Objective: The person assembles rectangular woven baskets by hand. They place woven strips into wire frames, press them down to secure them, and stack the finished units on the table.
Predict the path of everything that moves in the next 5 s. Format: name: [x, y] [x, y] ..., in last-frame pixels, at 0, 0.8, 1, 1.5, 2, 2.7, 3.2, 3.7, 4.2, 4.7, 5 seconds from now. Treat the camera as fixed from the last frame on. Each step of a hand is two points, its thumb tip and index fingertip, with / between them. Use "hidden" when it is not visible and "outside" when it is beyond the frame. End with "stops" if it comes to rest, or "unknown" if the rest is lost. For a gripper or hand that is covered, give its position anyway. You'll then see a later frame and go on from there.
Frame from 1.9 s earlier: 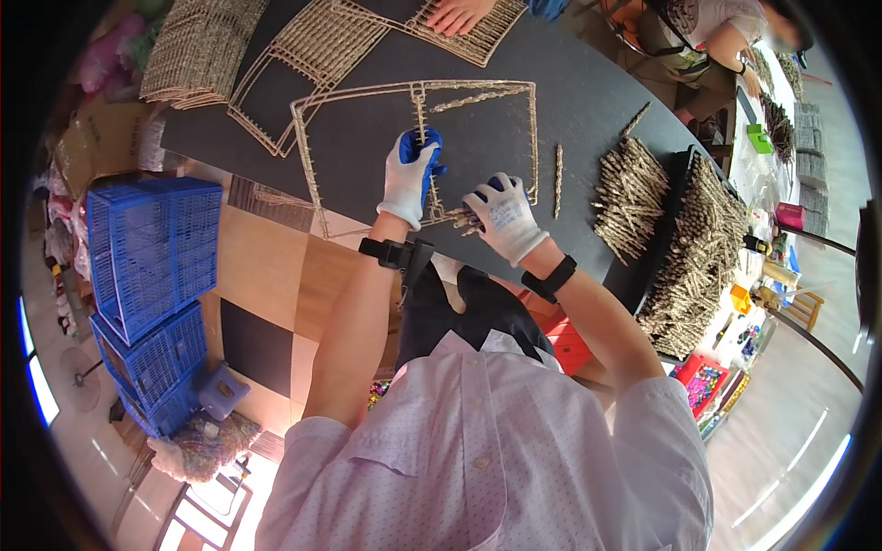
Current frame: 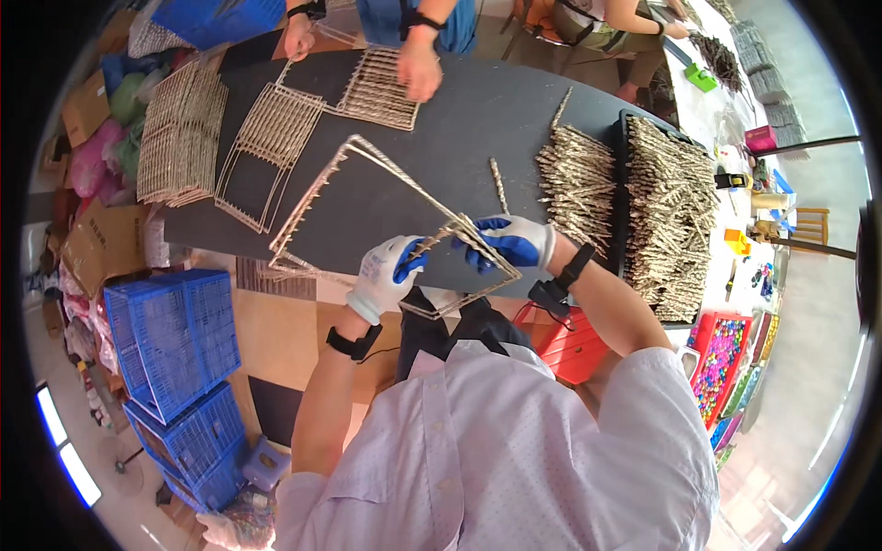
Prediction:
rectangular wire frame: [397, 227] [402, 225] [392, 218] [286, 333] [322, 332] hidden hidden hidden hidden hidden hidden
small bunch of woven strips: [475, 237] [467, 263] [497, 211] [590, 175] hidden hidden hidden hidden hidden hidden hidden
stack of wire basket frames: [269, 149] [269, 149] [269, 149] [269, 149] [269, 149] [269, 149] [248, 173] [237, 189] [258, 211] [271, 205] [317, 233]
left hand: [419, 263]/[421, 240] [425, 247]/[443, 229] [418, 248]/[434, 225] [290, 330]/[272, 322] [313, 321]/[308, 324] [267, 276]/[258, 273] [285, 146]/[279, 166] [290, 194]/[268, 177] [324, 219]/[286, 189] [334, 211]/[308, 194] [358, 232]/[329, 227]
right hand: [479, 231]/[459, 241] [471, 279]/[454, 290] [500, 209]/[487, 211] [587, 186]/[593, 166] [524, 212]/[526, 190] [354, 114]/[360, 94] [320, 112]/[333, 89] [349, 156]/[352, 135] [366, 186]/[369, 160] [374, 181]/[381, 158] [412, 208]/[421, 199]

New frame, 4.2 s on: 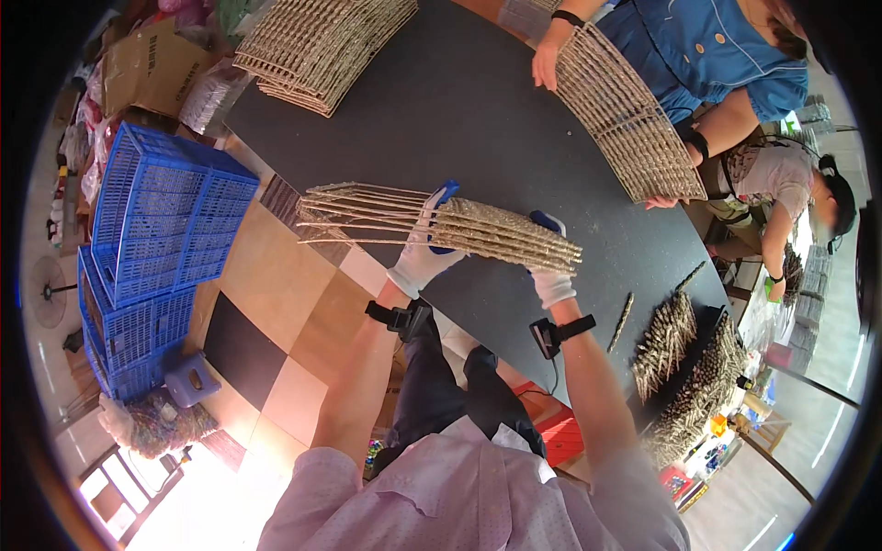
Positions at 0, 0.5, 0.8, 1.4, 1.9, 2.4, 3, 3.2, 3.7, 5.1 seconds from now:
stack of wire basket frames: [441, 225] [457, 223] [468, 273] [489, 280] [485, 279] [482, 272] [481, 271] [481, 271] [483, 272] [485, 265]
left hand: [468, 252]/[448, 191] [477, 246]/[454, 203] [480, 276]/[448, 247] [516, 291]/[502, 249] [511, 271]/[486, 235] [501, 270]/[478, 239] [496, 262]/[477, 236] [485, 264]/[467, 241] [489, 260]/[476, 236] [490, 254]/[476, 229]
right hand: [519, 240]/[537, 216] [535, 246]/[551, 226] [538, 284]/[546, 277] [558, 265]/[566, 267] [563, 266]/[568, 265] [554, 229]/[560, 233] [550, 219]/[559, 226] [559, 244]/[570, 242] [559, 224]/[567, 228] [561, 213]/[565, 218]

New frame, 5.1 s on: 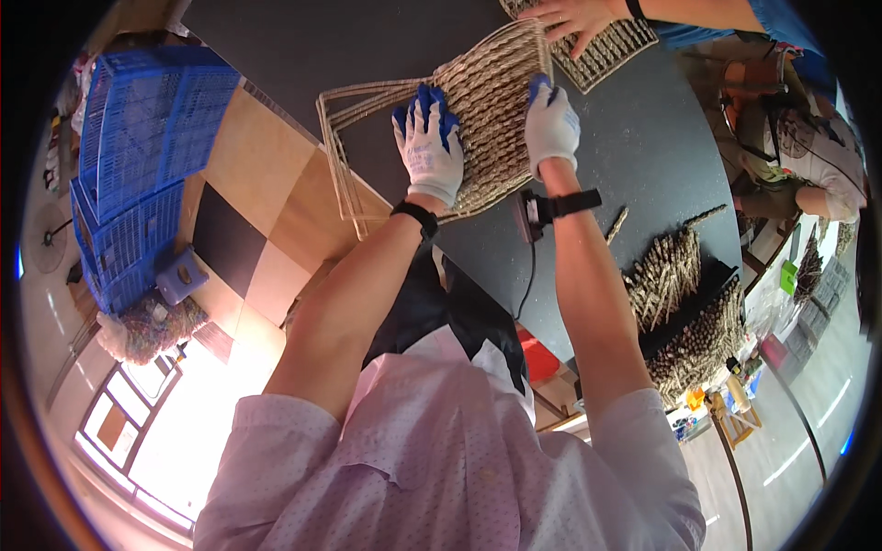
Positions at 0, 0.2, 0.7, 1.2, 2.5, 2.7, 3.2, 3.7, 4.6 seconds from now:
stack of wire basket frames: [437, 138] [444, 155] [454, 147] [453, 143] [457, 134] [455, 131] [454, 126] [451, 126] [452, 119]
left hand: [451, 127]/[436, 97] [453, 136]/[438, 107] [459, 130]/[448, 98] [458, 123]/[431, 93] [475, 143]/[462, 133] [486, 130]/[490, 126] [484, 129]/[458, 120] [472, 128]/[454, 109] [479, 121]/[455, 103]
right hand: [546, 89]/[556, 99] [552, 180]/[566, 182] [565, 154]/[574, 157] [486, 143]/[498, 102] [495, 160]/[514, 108] [499, 159]/[522, 106] [493, 154]/[516, 104] [490, 155]/[512, 113] [487, 181]/[498, 119]

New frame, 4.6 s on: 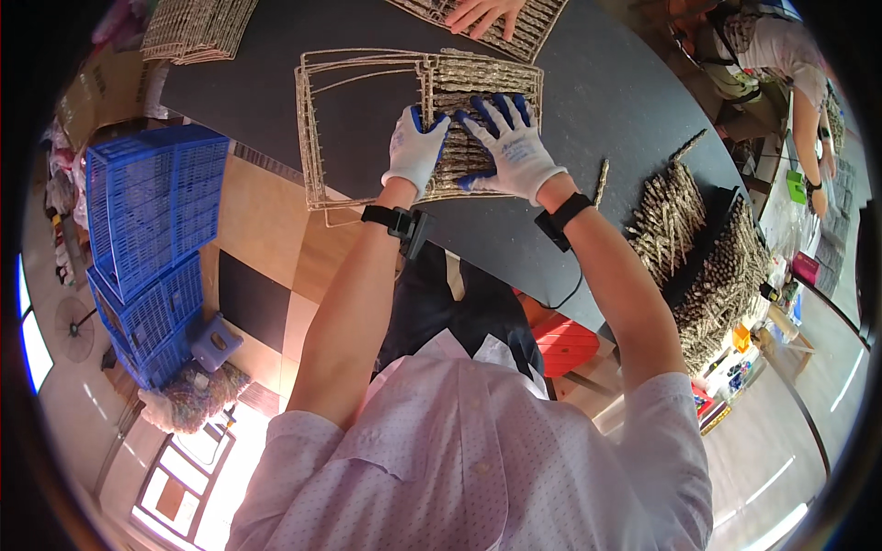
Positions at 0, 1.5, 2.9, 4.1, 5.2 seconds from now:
stack of wire basket frames: [423, 127] [416, 138] [422, 124] [424, 95] [587, 200]
large bunch of woven strips: hidden hidden [450, 141] [491, 125] [439, 131]
left hand: [448, 121]/[424, 112] [441, 132]/[410, 120] [509, 128]/[488, 103] [465, 113]/[444, 86] [616, 224]/[611, 183]
right hand: [471, 174]/[464, 115] [464, 173]/[457, 107] [474, 163]/[470, 103] [454, 160]/[463, 97] [432, 129]/[460, 71]

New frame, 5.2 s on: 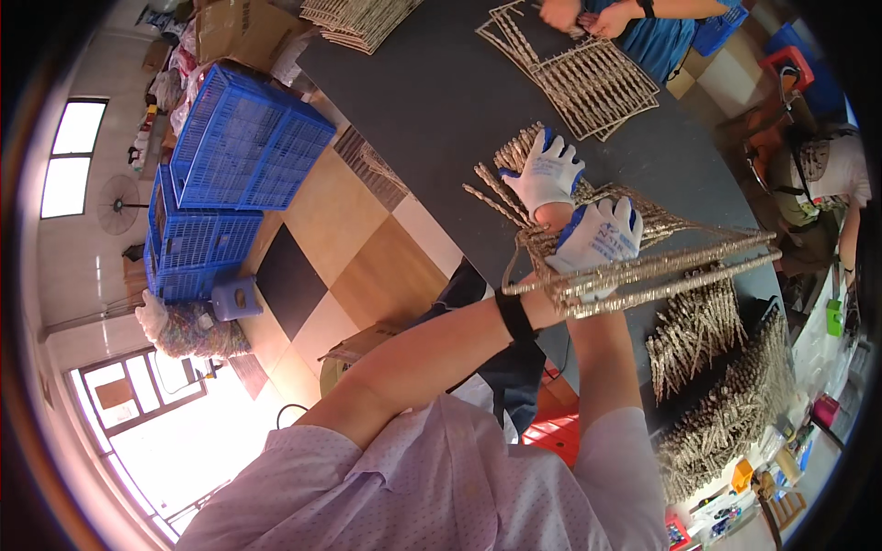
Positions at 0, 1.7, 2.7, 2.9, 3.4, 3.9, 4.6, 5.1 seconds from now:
stack of wire basket frames: [627, 255] [668, 230] [655, 243] [656, 250] [637, 270] [634, 309] [659, 315] [680, 335]
large bunch of woven strips: [521, 176] [561, 160] [561, 160] [561, 158] [575, 168] [575, 172] [574, 168] [574, 161]
left hand: [649, 286]/[653, 243] [650, 221]/[654, 180] [496, 275]/[521, 223] [514, 233]/[577, 207] [532, 199]/[607, 193] [534, 194]/[601, 182] [560, 197]/[596, 170] [557, 196]/[601, 148]
right hand: [516, 172]/[554, 130] [676, 231]/[657, 206] [648, 185]/[625, 177] [647, 192]/[625, 181] [626, 205]/[606, 192] [651, 287]/[639, 264] [690, 282]/[680, 259] [706, 295]/[689, 270]

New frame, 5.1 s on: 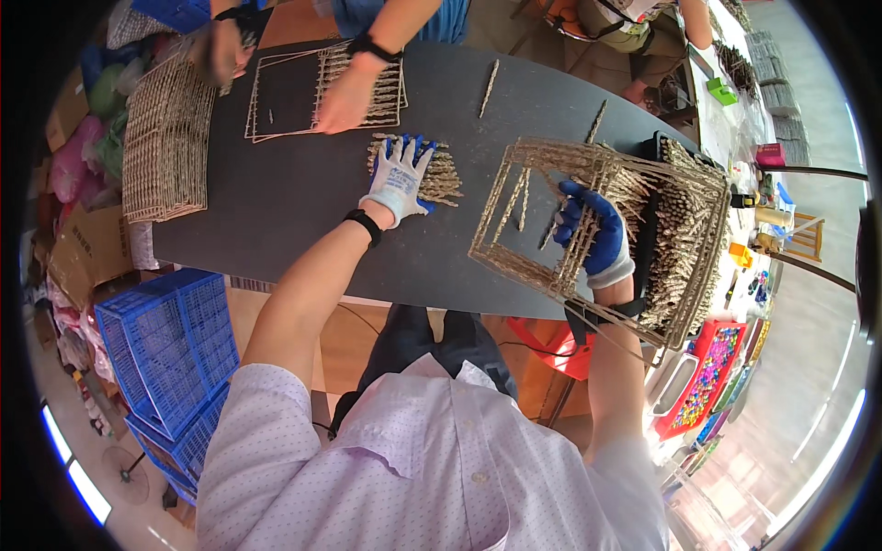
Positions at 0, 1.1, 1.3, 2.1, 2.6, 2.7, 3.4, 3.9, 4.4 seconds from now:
stack of wire basket frames: [595, 237] [422, 239] [404, 244] [392, 237] [435, 204] [438, 198] [452, 214] [449, 221] [484, 225]
left hand: [426, 207]/[428, 144] [452, 300]/[441, 248] [448, 310]/[433, 248] [418, 312]/[430, 252] [466, 261]/[471, 209] [470, 241]/[468, 202] [496, 269]/[498, 223] [493, 283]/[496, 233] [522, 305]/[528, 243]
right hand: [592, 195]/[566, 187] [430, 221]/[427, 225] [419, 232]/[425, 239] [452, 339]/[456, 308] [486, 301]/[464, 259] [491, 295]/[476, 257] [488, 296]/[473, 271] [491, 289]/[471, 273] [487, 297]/[464, 286]

